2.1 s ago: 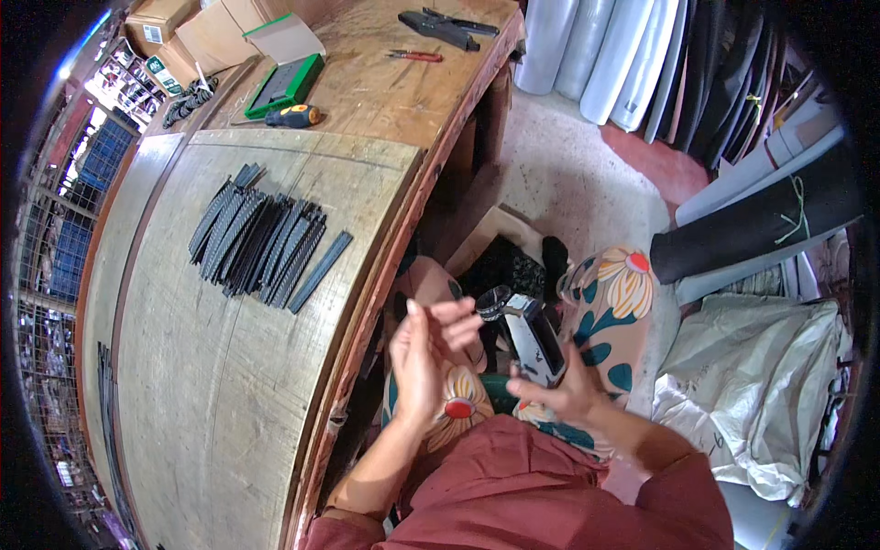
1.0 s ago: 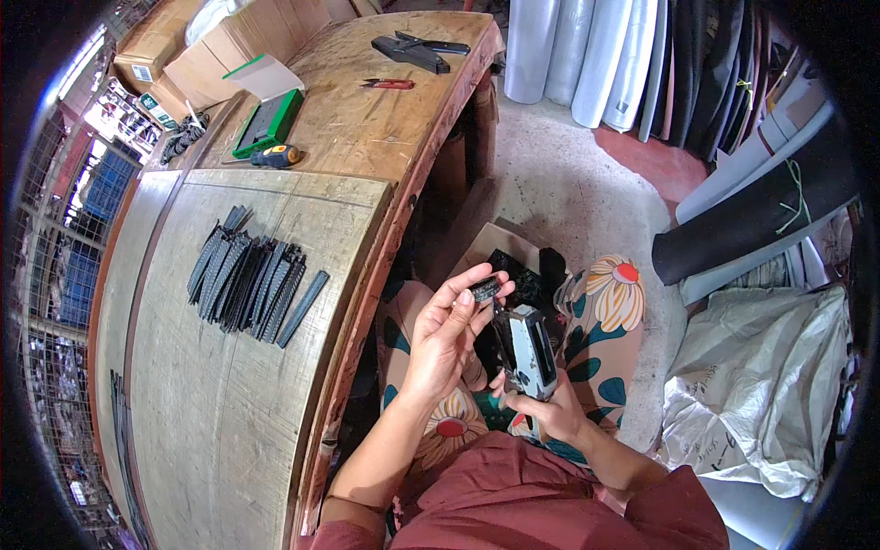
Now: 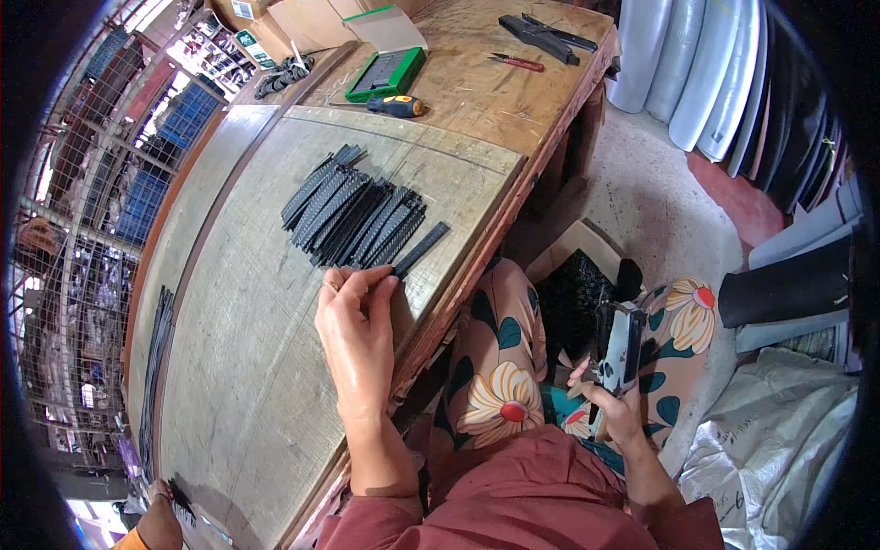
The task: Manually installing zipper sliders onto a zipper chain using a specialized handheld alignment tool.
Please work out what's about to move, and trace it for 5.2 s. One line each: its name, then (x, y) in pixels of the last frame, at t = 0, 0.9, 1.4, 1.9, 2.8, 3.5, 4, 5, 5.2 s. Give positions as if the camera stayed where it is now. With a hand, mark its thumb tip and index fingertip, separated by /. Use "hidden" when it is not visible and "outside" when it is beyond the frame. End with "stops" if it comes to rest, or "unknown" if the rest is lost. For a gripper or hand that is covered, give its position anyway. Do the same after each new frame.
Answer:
grey and black plier stapler: (617, 355) (655, 299) (630, 325) (609, 357) (607, 323) (577, 379) (576, 379) (590, 375) (610, 348)
black patterned strip: (419, 250) (589, 356) (560, 343) (564, 337) (567, 333) (542, 338) (549, 342) (571, 318) (581, 288)
left hand: (387, 281)/(382, 270) (562, 399)/(566, 389) (546, 333)/(549, 328) (551, 335)/(552, 332) (557, 345)/(558, 339) (534, 348)/(534, 338) (538, 356)/(539, 345) (533, 356)/(573, 343) (528, 301)/(560, 277)
right hand: (586, 384)/(583, 369) (610, 324)/(616, 313) (584, 352)/(597, 333) (569, 376)/(582, 349) (573, 355)/(585, 330) (601, 404)/(611, 366) (605, 401)/(614, 366) (550, 422)/(564, 370) (572, 393)/(572, 377)

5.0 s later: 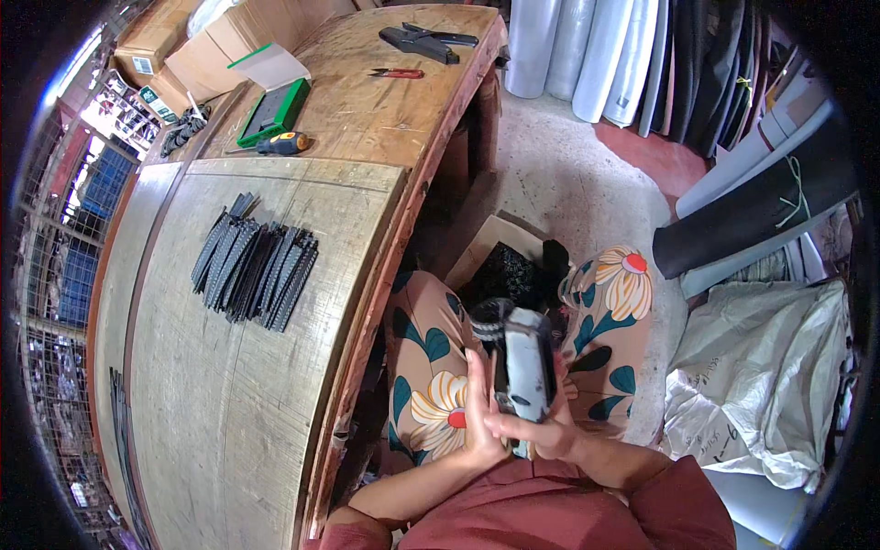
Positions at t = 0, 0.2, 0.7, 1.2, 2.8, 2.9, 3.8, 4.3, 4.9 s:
grey and black plier stapler: (524, 368) (536, 338) (549, 352) (583, 336) (559, 322) (558, 312) (569, 273) (550, 299) (545, 340)
black patterned strip: (488, 319) (491, 287) (503, 287) hidden hidden hidden hidden hidden hidden
black patterned strip: hidden hidden hidden hidden (393, 281) (423, 299) (523, 357) (507, 356) (487, 337)
left hand: (461, 365)/(502, 340) (437, 314)/(468, 282) (488, 287)/(504, 264) (443, 279)/(425, 241) (375, 327)/(371, 319) (413, 344)/(411, 337) (517, 406)/(517, 396) (498, 372)/(495, 362) (477, 336)/(476, 333)
right hand: (493, 425)/(495, 370) (508, 392)/(505, 376) (529, 391)/(531, 377) (558, 366)/(554, 354) (532, 362)/(525, 348) (529, 356)/(523, 340) (527, 316)/(529, 298) (513, 345)/(516, 326) (504, 372)/(506, 343)

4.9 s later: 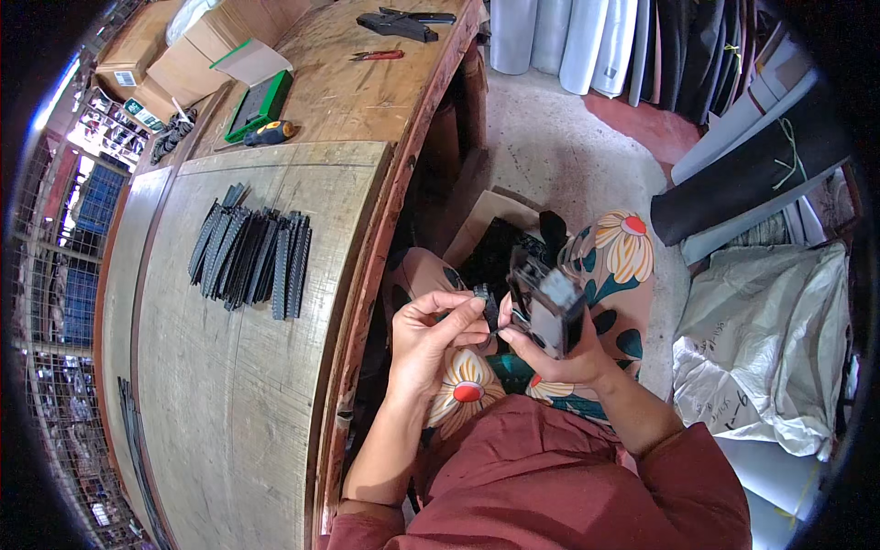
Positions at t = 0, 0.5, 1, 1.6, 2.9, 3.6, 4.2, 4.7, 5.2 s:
grey and black plier stapler: (546, 302) (540, 276) (536, 283) (522, 342) (520, 333) (531, 308) (551, 325) (564, 305) (553, 315)
black patterned strip: (487, 304) (489, 301) (485, 303) (467, 313) (474, 291) (486, 260) (494, 242) hidden hidden
left hand: (476, 303)/(475, 301) (480, 314)/(481, 312) (479, 315)/(476, 311) (460, 329)/(457, 321) (433, 313)/(485, 310) (458, 268)/(471, 238) (491, 247)/(490, 217) (284, 302)/(264, 289) (278, 313)/(268, 307)
right hand: (506, 338)/(506, 307) (503, 322)/(510, 290) (508, 328)/(514, 287) (559, 359)/(551, 315) (504, 390)/(498, 357) (509, 361)/(504, 346) (531, 366)/(525, 350) (546, 346)/(538, 327) (530, 354)/(525, 339)

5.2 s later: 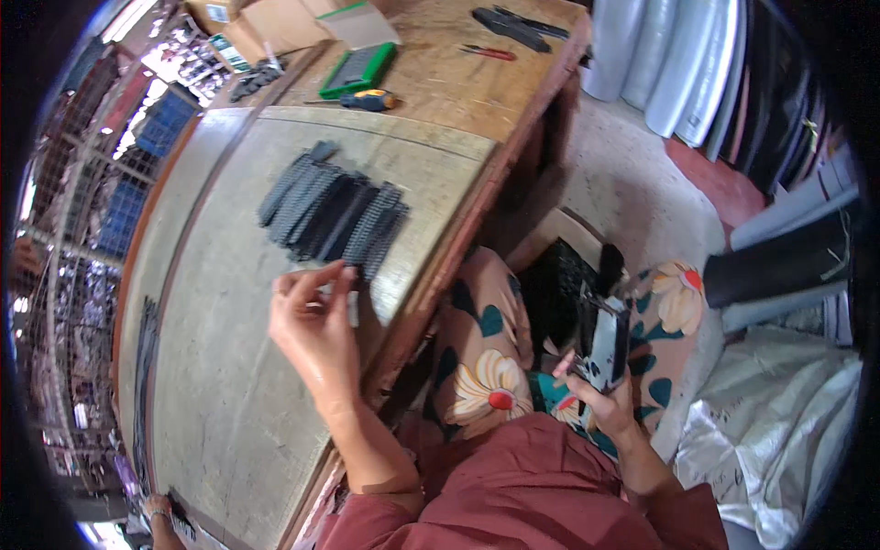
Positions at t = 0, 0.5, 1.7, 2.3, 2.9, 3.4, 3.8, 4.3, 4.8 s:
grey and black plier stapler: (604, 346) (664, 312) (629, 314) (610, 326) (608, 315) (590, 339) (577, 362) (575, 363) (583, 356)
black patterned strip: (369, 231) (532, 275) (559, 328) (559, 318) (562, 316) (541, 307) (537, 322) (541, 324) (550, 318)
left hand: (347, 275)/(339, 267) (472, 315)/(472, 304) (549, 321)/(548, 311) (549, 323)/(550, 317) (554, 330)/(554, 325) (534, 319)/(533, 312) (526, 335)/(527, 327) (531, 341)/(532, 333) (520, 314)/(525, 314)
right hand: (572, 377)/(571, 362) (619, 336)/(615, 314) (576, 343)/(585, 319) (565, 347)/(579, 322) (569, 337)/(581, 320) (581, 368)/(596, 328) (605, 387)/(609, 341) (606, 386)/(609, 343) (594, 384)/(606, 352)

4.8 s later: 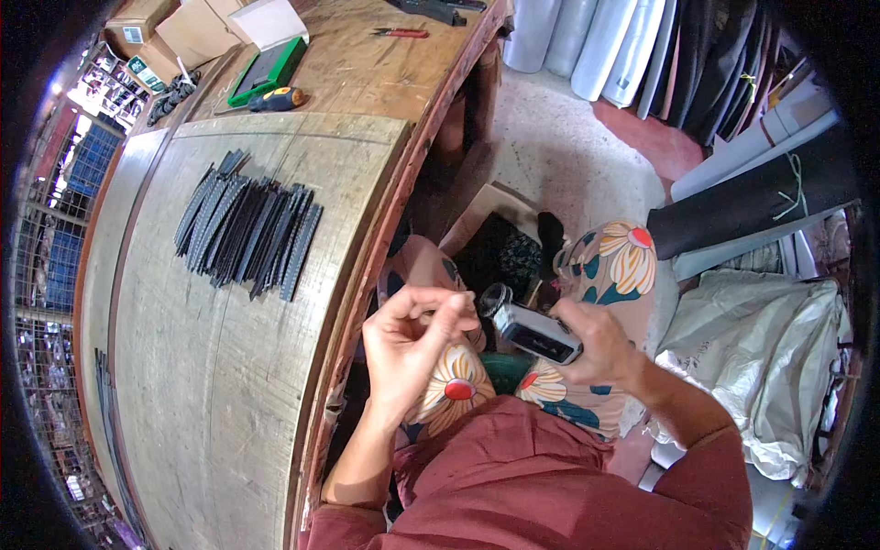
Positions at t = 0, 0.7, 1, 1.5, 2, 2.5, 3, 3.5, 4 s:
grey and black plier stapler: (536, 333) (541, 315) (532, 315) (547, 322) (563, 310) (548, 321) (595, 246) (577, 232) (568, 280)
black patterned strip: (494, 298) (503, 263) (507, 261) (502, 236) hidden hidden hidden hidden hidden
black patterned strip: (301, 252) (301, 252) (301, 252) (301, 252) (301, 252) (294, 242) (489, 295) (520, 313) (499, 305)
left hand: (458, 302)/(464, 301) (471, 308)/(506, 290) (488, 259)/(506, 237) (500, 239)/(498, 208) (274, 289)/(263, 268) (300, 292)/(283, 283) (473, 347)/(473, 331) (504, 365)/(504, 353) (482, 295)/(481, 289)
right hand: (553, 360)/(560, 325) (515, 371)/(506, 348) (515, 363)/(514, 345) (529, 359)/(527, 344) (544, 341)/(539, 329) (530, 355)/(525, 343) (536, 285)/(538, 265) (531, 270)/(534, 258) (519, 315)/(528, 285)

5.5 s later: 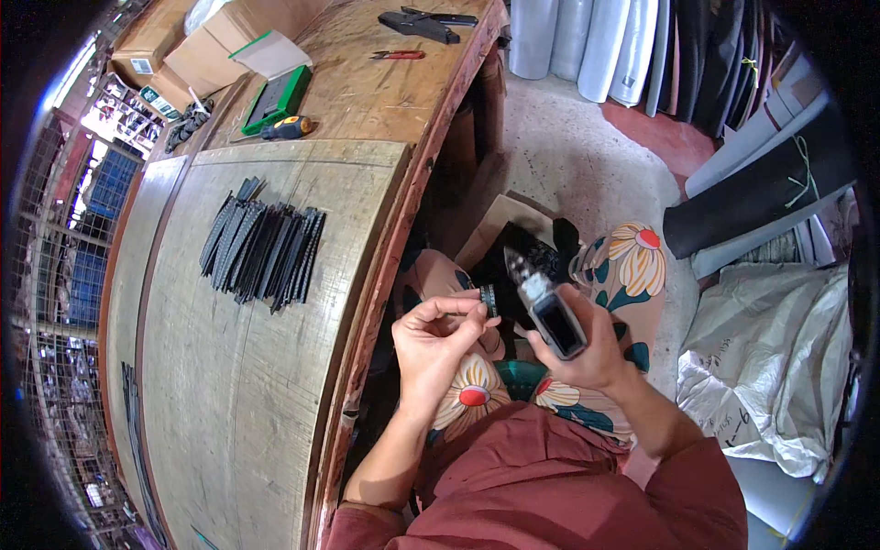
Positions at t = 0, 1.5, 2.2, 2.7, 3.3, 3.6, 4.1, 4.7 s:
grey and black plier stapler: (547, 308) (538, 341) (533, 357) (533, 323) (571, 319) (586, 305) (565, 318) (577, 293)
black patterned strip: (487, 300) (499, 310) (497, 313) (499, 268) hidden hidden hidden hidden
black patterned strip: hidden hidden hidden hidden hidden hidden (294, 262) (397, 266)
left hand: (482, 311)/(481, 305) (490, 328)/(490, 318) (515, 334)/(548, 319) (479, 266)/(497, 246) (499, 253)/(485, 215) (299, 288)/(291, 268) (290, 305)/(282, 288) (381, 325)/(380, 309)
right hand: (538, 344)/(547, 303) (577, 357)/(574, 321) (502, 406)/(504, 361) (515, 369)/(518, 352) (540, 358)/(537, 346) (560, 344)/(557, 333) (545, 352)/(540, 344) (541, 329)/(537, 315)

